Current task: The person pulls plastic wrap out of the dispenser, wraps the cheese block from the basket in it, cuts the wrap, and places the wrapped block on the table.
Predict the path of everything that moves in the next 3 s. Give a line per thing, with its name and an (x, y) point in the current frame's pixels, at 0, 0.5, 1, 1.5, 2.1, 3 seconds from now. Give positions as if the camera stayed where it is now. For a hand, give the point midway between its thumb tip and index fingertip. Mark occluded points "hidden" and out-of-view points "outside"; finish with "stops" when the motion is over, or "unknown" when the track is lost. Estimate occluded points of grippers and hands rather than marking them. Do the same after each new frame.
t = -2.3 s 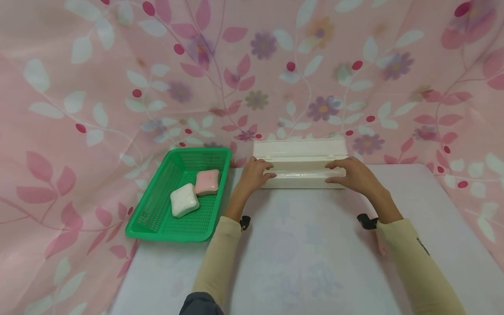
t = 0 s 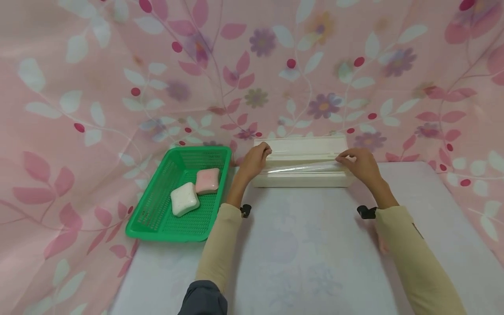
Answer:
clear plastic wrap sheet: (303, 165) (303, 160) (302, 154) (303, 150) (305, 142) (308, 133)
left hand: (269, 152) (268, 161) (262, 151) (261, 134) (263, 119) (261, 104)
right hand: (337, 159) (340, 148) (343, 142) (349, 131) (356, 118) (364, 102)

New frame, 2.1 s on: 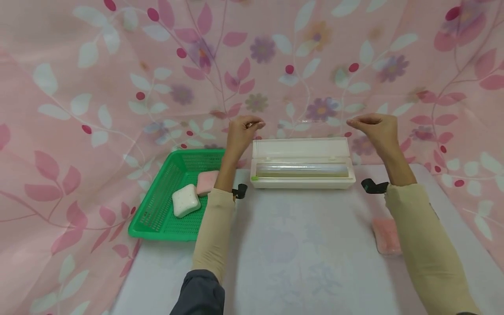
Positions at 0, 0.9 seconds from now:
left hand: (263, 122) (261, 107)
right hand: (352, 121) (359, 105)

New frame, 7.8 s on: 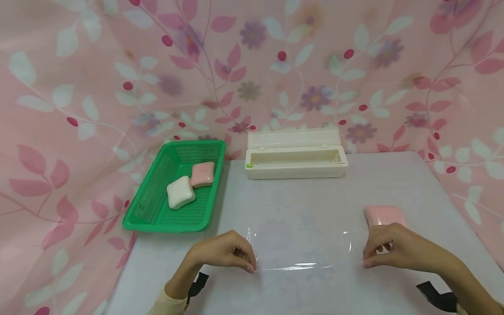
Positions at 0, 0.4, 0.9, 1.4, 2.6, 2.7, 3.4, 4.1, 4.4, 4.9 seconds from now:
white cheese block: (180, 192) (180, 192) (180, 192) (180, 192) (180, 192) (178, 191) (211, 179) (293, 213) (301, 216) (299, 217)
left hand: (250, 274) (255, 280) (248, 284) (203, 195) (181, 186) (180, 184) (208, 180) (288, 214) (298, 217) (298, 219)
right hand: (367, 266) (351, 278) stops

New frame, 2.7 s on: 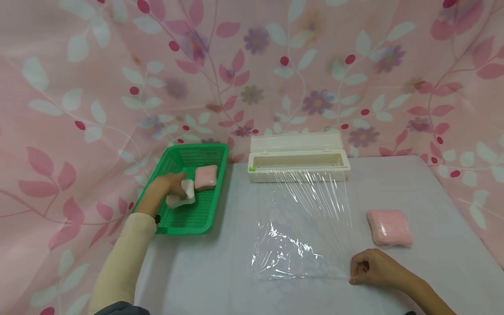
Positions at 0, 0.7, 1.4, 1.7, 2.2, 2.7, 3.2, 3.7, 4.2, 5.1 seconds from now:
white cheese block: (181, 193) (214, 181) (295, 215) (303, 219) stops
clear plastic wrap sheet: (302, 225) (302, 225) (302, 225) (303, 225) (304, 225) (304, 225) (303, 225) (304, 213) (304, 208) (303, 208)
left hand: (183, 187) (211, 182) (290, 217) (300, 220) (300, 222) (270, 267) (258, 273) (257, 241) (262, 205) (263, 203)
right hand: (354, 283) (354, 283) (354, 282) (354, 283) (354, 283) (354, 283) (354, 283) (358, 248) (348, 209) (341, 205)

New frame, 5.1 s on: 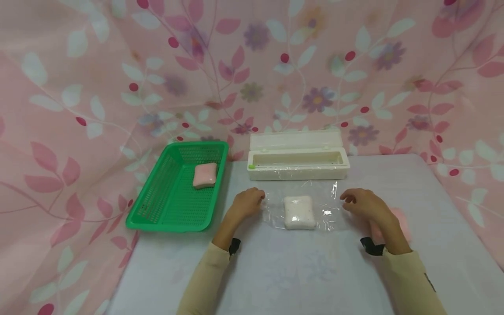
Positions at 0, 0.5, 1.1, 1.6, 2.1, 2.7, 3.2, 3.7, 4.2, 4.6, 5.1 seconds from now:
white cheese block: (299, 213) (300, 213) (300, 205) (297, 186) stops
clear plastic wrap sheet: (302, 206) (301, 204) (301, 198) (299, 183) stops
small green slide cutter: (251, 166) (251, 166) (251, 166) (251, 166) (251, 166) (251, 166) (251, 166) (270, 167) (311, 165) (345, 164) (345, 164)
left hand: (262, 201) (288, 225) (289, 209) (286, 185) (281, 180) (252, 171) (255, 172) stops
right hand: (340, 203) (310, 217) (309, 206) (305, 186) (306, 181) (260, 164) (248, 167) (270, 166) unknown

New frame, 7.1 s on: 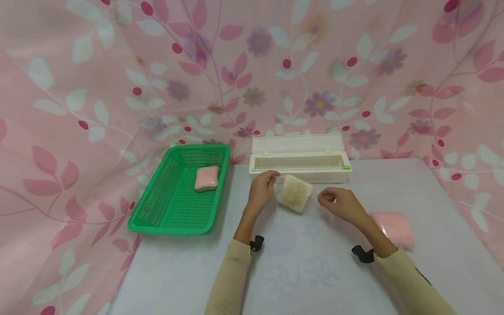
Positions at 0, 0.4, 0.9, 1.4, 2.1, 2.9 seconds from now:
white cheese block: (294, 193) (297, 210) (298, 226) (298, 225) (300, 225) (301, 231)
clear plastic wrap sheet: (295, 193) (299, 213) (297, 232) (298, 232) (299, 226) (300, 228)
left hand: (276, 177) (290, 179) (307, 199) (287, 220) (288, 256) (290, 233)
right hand: (318, 201) (308, 242) (300, 259) (312, 246) (304, 256) (310, 234)

